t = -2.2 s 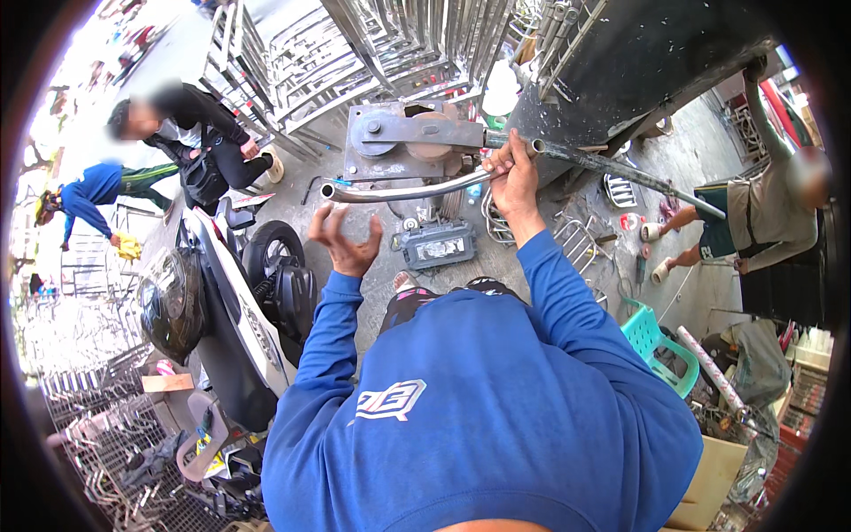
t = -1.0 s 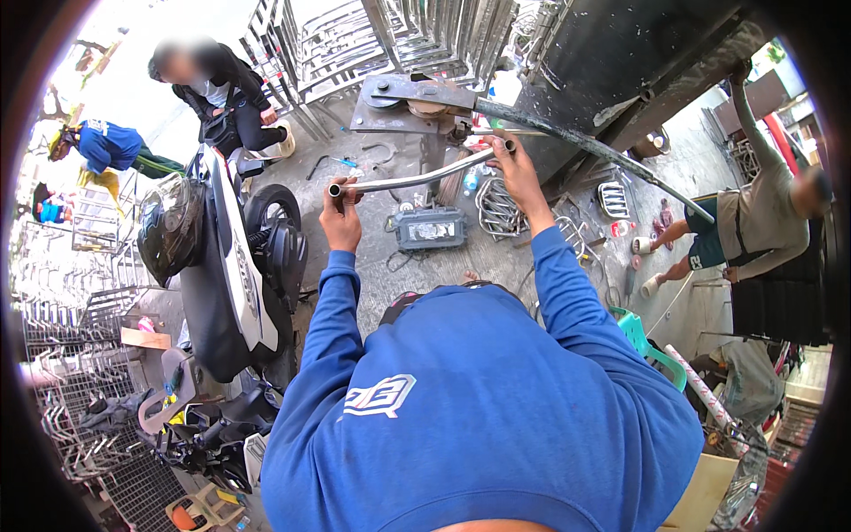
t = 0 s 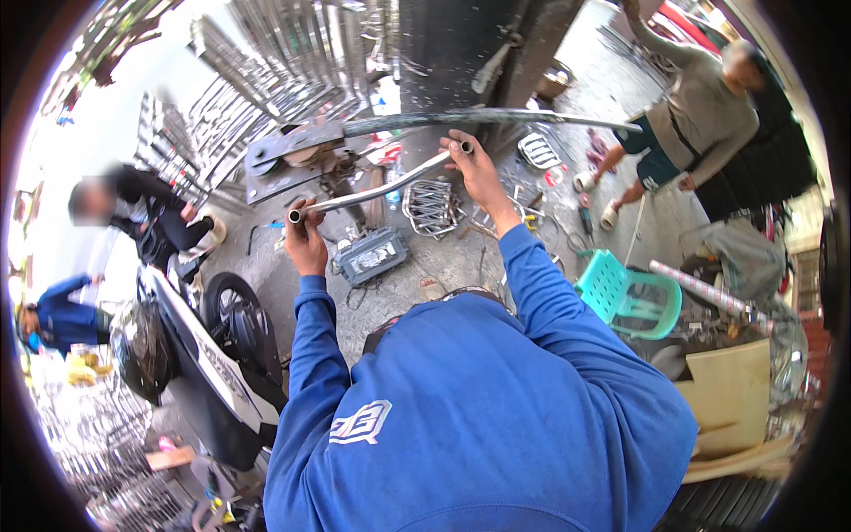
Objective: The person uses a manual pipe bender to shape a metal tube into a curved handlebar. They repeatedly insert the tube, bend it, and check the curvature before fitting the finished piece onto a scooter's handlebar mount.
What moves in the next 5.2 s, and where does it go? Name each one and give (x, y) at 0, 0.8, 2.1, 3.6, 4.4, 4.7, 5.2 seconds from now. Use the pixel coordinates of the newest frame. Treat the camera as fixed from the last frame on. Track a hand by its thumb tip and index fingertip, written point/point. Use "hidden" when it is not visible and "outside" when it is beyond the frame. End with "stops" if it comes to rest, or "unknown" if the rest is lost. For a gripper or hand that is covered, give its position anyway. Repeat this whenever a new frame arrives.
bent silver metal tube: (383, 190) (397, 228) outside outside outside outside outside
left hand: (310, 213)/(303, 202) (294, 278)/(292, 260) outside outside outside stops
right hand: (454, 144)/(450, 135) (477, 253)/(466, 222) outside outside outside stops

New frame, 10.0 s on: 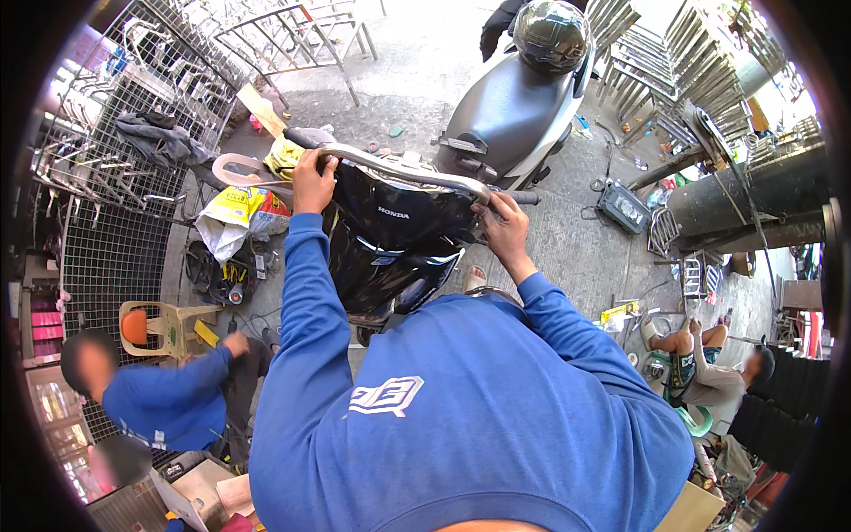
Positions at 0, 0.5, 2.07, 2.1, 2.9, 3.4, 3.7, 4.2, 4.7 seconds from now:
bent silver metal tube: (404, 172) (408, 165) (413, 152) (413, 152) (415, 153) (412, 149) (422, 121) (419, 118) (415, 158)
right hand: (479, 208)/(486, 194) (478, 204)/(485, 189) (477, 198)/(490, 182) (478, 198)/(490, 182) (477, 199)/(490, 185) (478, 198)/(490, 185) (504, 178)/(511, 166) (508, 178)/(513, 165) (485, 200)/(497, 187)

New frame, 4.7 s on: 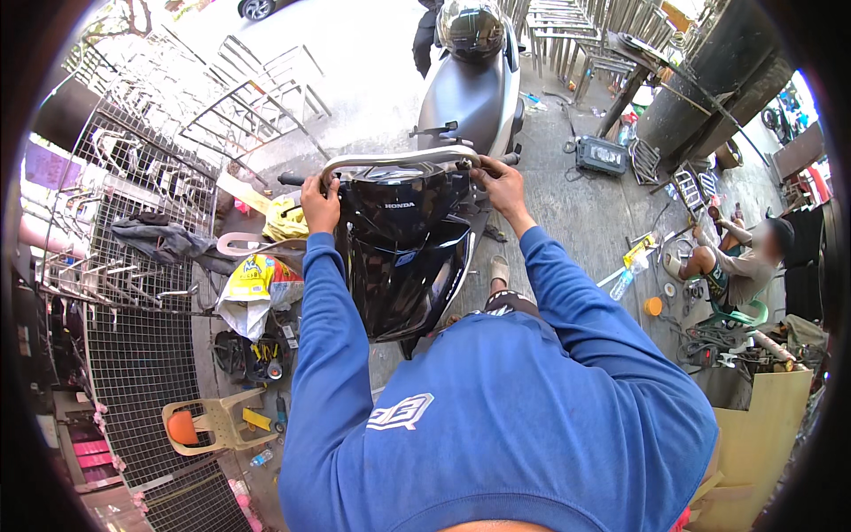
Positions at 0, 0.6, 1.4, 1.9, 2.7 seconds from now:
bent silver metal tube: (400, 158) (395, 185) (505, 201) (615, 193) (666, 142)
left hand: (336, 180)/(327, 178) (331, 189)/(318, 183) (421, 176)/(424, 168) (568, 186)/(579, 204) (633, 124)/(632, 133)
right hand: (472, 171)/(477, 158) (469, 188)/(472, 174) (584, 175)/(582, 149) (681, 181)/(674, 188) (707, 167)/(704, 171)

